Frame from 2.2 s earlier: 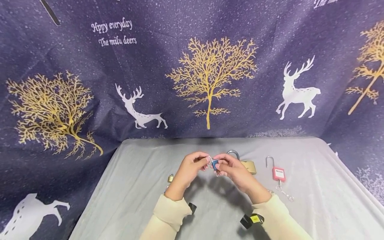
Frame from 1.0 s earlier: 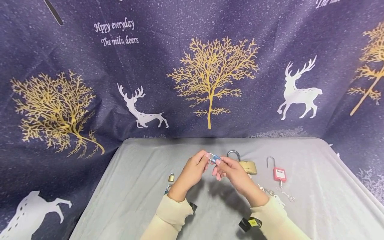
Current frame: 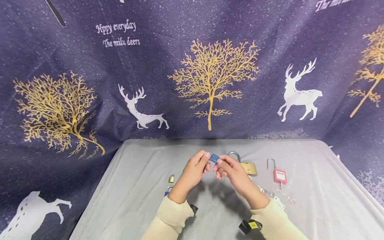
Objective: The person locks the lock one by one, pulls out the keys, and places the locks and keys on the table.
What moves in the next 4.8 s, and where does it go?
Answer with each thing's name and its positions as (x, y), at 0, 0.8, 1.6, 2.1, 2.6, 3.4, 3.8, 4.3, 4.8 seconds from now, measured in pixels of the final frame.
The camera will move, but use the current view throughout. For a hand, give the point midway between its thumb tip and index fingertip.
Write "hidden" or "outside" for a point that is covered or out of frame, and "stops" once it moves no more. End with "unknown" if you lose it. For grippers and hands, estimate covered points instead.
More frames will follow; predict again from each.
small blue padlock: (214, 158) (214, 158) (209, 154) (201, 155) (194, 177) (191, 198) stops
small silver key: hidden (220, 161) (218, 157) (227, 154) (247, 159) (285, 172) (294, 189) hidden hidden
left hand: (209, 159) (211, 157) (206, 153) (198, 151) (193, 172) (192, 194) (190, 192) (185, 184) (185, 176)
right hand: (216, 162) (219, 161) (218, 157) (227, 156) (248, 161) (288, 176) (296, 189) (288, 179) (278, 173)

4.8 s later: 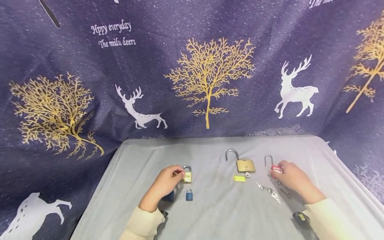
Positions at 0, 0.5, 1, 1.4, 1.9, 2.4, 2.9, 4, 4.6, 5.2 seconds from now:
red padlock: (277, 170) (276, 164) (265, 155) (248, 153) (228, 159) (221, 162) (221, 162) (219, 158) (212, 153) (212, 153)
left hand: (183, 174) (190, 169) (198, 164) (209, 158) (209, 147) (207, 149) (206, 150) (213, 149) (204, 145) (204, 144)
right hand: (275, 170) (275, 165) (264, 154) (246, 152) (224, 159) (218, 160) (218, 162) (222, 155) (223, 156) (221, 160)

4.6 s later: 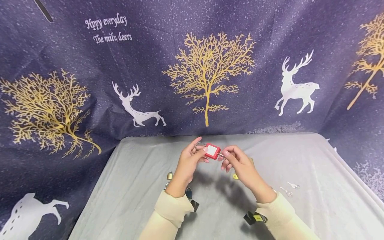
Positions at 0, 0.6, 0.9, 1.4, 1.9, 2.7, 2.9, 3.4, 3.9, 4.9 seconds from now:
red padlock: (212, 151) (211, 151) (211, 152) (212, 152) (211, 152) (198, 148) (192, 149) (174, 158) (158, 176) (155, 190)
long silver key: (222, 156) (220, 157) (221, 157) (222, 156) (222, 156) (223, 152) (232, 148) (255, 152) (276, 163) (298, 176)
left hand: (203, 143) (203, 143) (203, 143) (204, 143) (203, 143) (189, 139) (185, 144) (171, 152) (158, 167) (155, 183)
right hand: (223, 154) (220, 158) (220, 158) (220, 159) (220, 157) (224, 155) (233, 152) (258, 154) (280, 164) (302, 178)

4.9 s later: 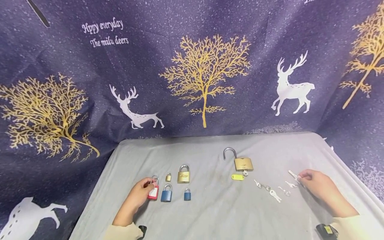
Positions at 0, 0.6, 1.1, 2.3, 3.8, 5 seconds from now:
large brass padlock: (243, 164) (243, 164) (243, 164) (238, 164) (228, 156) (209, 164)
key with yellow tag: (240, 176) (240, 176) (240, 176) (240, 176) (232, 172) (217, 179)
left hand: (153, 185) (151, 185) (149, 185) (157, 170) (199, 151) (194, 150)
right hand: (299, 178) (284, 170) (256, 164) (237, 164) (225, 157) (208, 165)

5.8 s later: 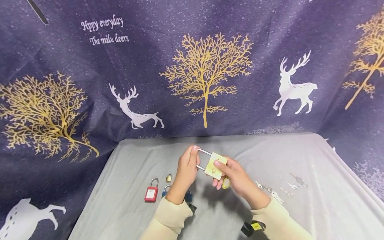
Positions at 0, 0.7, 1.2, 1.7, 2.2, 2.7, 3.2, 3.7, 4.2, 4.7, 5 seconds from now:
large brass padlock: (216, 166) (216, 167) (215, 167) (217, 166) (218, 166) (221, 167) (216, 173) stops
left hand: (199, 150) (202, 154) (201, 154) (202, 153) (203, 154) (203, 156) (208, 160) (213, 158) (209, 159) (208, 155) (204, 150)

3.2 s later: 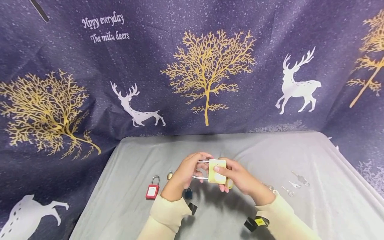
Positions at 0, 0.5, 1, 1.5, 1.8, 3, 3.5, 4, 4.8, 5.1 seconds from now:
large brass padlock: (217, 171) (216, 172) (214, 172) (216, 170) (215, 170) (209, 158) (207, 158) (203, 156) (193, 158) (177, 156)
key with yellow tag: (230, 183) (228, 184) (226, 185) (229, 184) (228, 183) (223, 175) (214, 166) (213, 165) (224, 156) (243, 151)
left hand: (209, 159) (214, 157) (210, 157) (209, 154) (205, 149) (201, 143) (197, 142) (192, 141) (189, 142) (175, 141)
right hand: (213, 170) (210, 167) (208, 165) (212, 169) (212, 169) (214, 162) (212, 169) (211, 167) (224, 159) (240, 154)

